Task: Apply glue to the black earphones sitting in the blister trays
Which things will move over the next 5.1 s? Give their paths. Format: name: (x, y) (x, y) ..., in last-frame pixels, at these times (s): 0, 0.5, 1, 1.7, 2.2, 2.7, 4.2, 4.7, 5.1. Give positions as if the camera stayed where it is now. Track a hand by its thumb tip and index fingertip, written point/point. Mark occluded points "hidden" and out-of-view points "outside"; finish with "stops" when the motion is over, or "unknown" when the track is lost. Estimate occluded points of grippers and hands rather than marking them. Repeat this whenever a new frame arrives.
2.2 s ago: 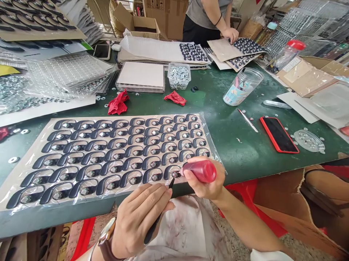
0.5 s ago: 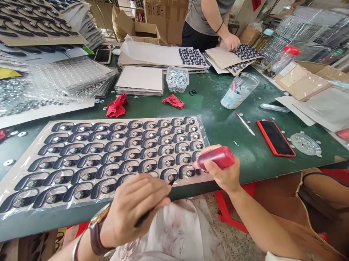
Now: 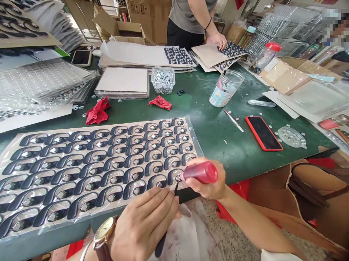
red glue squeeze bottle: (201, 173) (201, 172) (204, 171) (206, 172) (202, 174) (208, 164) (194, 154) stops
black tweezers: (166, 225) (167, 223) (167, 219) (163, 209) (160, 185) (157, 179) (160, 190) (160, 182) (157, 176)
left hand: (171, 216)/(179, 202) (174, 216)/(181, 203) (176, 212)/(182, 200) (172, 200)/(180, 196) (169, 184)/(175, 183) (167, 179)/(173, 179) (169, 186)/(176, 179) (169, 179)/(177, 176) (167, 172)/(174, 172)
right hand: (186, 180)/(189, 171) (186, 177)/(189, 170) (191, 174)/(193, 169) (193, 174)/(195, 173) (189, 179)/(191, 174) (193, 175)/(193, 162) (179, 159)/(184, 153) (182, 157)/(187, 157) (181, 159)/(185, 157)

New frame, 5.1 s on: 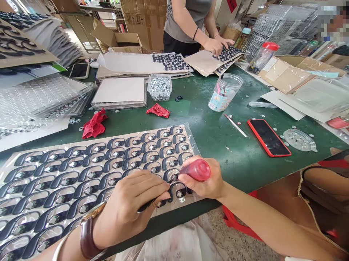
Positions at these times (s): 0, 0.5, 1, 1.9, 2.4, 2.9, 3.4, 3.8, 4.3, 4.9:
red glue squeeze bottle: (196, 170) (191, 176) (193, 150) (190, 152) (191, 151) (189, 153) (185, 158) (186, 136) (182, 139) (186, 137)
black tweezers: (154, 199) (151, 171) (152, 199) (155, 188) (155, 185) (152, 176) (149, 157) (147, 176) (149, 173) (151, 170)
left hand: (165, 193)/(173, 193) (162, 171)/(165, 174) (162, 194)/(170, 185) (163, 183)/(172, 177) (162, 183)/(171, 177) (161, 173)/(169, 172) (158, 156)/(162, 159) (155, 172)/(164, 166) (160, 170)/(166, 164) (158, 166)/(166, 161)
right hand: (180, 177)/(185, 173) (175, 190)/(179, 172) (179, 156)/(182, 147) (176, 157)/(180, 152) (177, 154)/(181, 155) (176, 158)/(179, 155) (170, 172)/(174, 156) (175, 140)/(177, 138) (169, 144)/(173, 143) (174, 140)/(176, 139)

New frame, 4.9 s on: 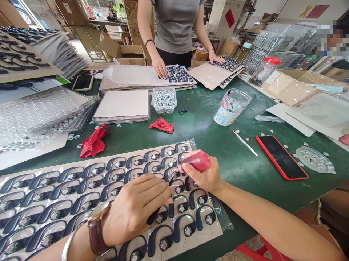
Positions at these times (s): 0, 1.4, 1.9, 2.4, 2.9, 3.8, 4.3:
red glue squeeze bottle: (196, 162) (192, 171) (204, 140) (207, 137) (178, 121) (186, 149) (184, 151)
black tweezers: (159, 206) (154, 168) (145, 181) (132, 200) (123, 219) (163, 174) (162, 173)
left hand: (167, 200)/(176, 193) (166, 166)/(166, 170) unknown
right hand: (183, 165)/(185, 162) (178, 181)/(182, 168) (207, 127)/(197, 144) (203, 129)/(195, 145) (169, 116)/(172, 121) (176, 152)/(177, 155) (173, 155)/(175, 154)

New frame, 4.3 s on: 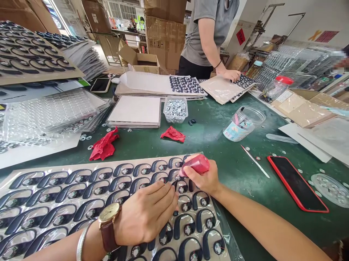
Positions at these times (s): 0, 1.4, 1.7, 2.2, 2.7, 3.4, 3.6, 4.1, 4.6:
red glue squeeze bottle: (196, 165) (200, 166) (200, 168) (196, 169) (206, 161) (193, 152) (193, 154) (198, 153) (198, 153)
black tweezers: (173, 187) (175, 185) (163, 197) (160, 184) (156, 183) (173, 171) stops
left hand: (173, 210)/(180, 199) (175, 205)/(183, 195) (172, 193)/(180, 191) (169, 181)/(175, 181) (166, 180)/(172, 178) (170, 187)/(178, 181) (172, 187)/(179, 180) (176, 184)/(182, 178) (173, 180)/(181, 175)
right hand: (185, 168)/(186, 166) (189, 166)/(189, 168) (188, 169)/(189, 170) (185, 172)/(187, 171) (194, 164)/(193, 158) (183, 155)/(185, 153) (182, 156)/(185, 156) (186, 154)/(189, 154) (186, 154)/(188, 155)

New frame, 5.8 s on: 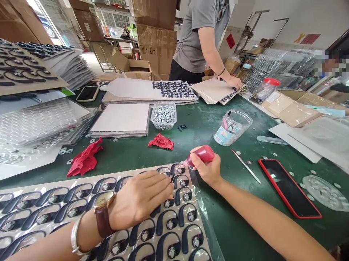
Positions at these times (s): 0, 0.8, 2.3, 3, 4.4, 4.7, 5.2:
red glue squeeze bottle: (201, 155) (198, 159) (198, 160) (207, 169) (208, 173) (207, 173) (207, 179)
black tweezers: (171, 179) (179, 176) (167, 162) (183, 189) (183, 191) (171, 198) (168, 180)
left hand: (168, 197)/(176, 190) (178, 191)/(184, 185) (176, 164)/(176, 166) (182, 212)/(185, 203) (181, 204)/(188, 198) (180, 193)/(188, 193) (178, 181)/(181, 181)
right hand: (191, 154)/(192, 156) (187, 161)/(190, 162) (187, 163)/(190, 163) (195, 173)/(197, 172) (196, 174)/(197, 178) (195, 176)/(197, 177) (194, 184)/(197, 176)

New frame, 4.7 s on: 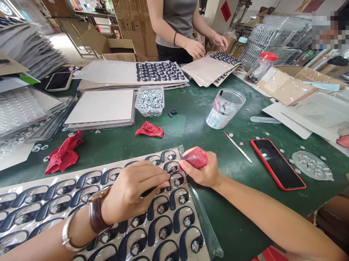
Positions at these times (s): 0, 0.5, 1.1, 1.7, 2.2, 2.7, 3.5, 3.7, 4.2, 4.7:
red glue squeeze bottle: (195, 159) (194, 165) (199, 171) (202, 172) (203, 170) (201, 173) (214, 184) (210, 186) (210, 193) (212, 193)
black tweezers: (155, 188) (152, 169) (172, 198) (174, 196) (174, 196) (155, 202) (178, 221) (179, 219) (180, 220) outside
left hand: (165, 182)/(173, 181) (163, 170)/(167, 169) (170, 222)/(177, 210) (168, 223)/(179, 209) (168, 218)/(178, 207) (167, 199)/(177, 197) (174, 251)/(181, 234) (175, 253)/(183, 235) stops
right hand: (181, 163)/(185, 164) (179, 171)/(184, 163) (184, 178)/(187, 171) (187, 176)/(190, 174) (188, 174)/(190, 177) (186, 178)/(189, 176) (199, 189)/(199, 185) (194, 195)/(197, 188) (192, 198)/(196, 191) (194, 198)/(198, 193)

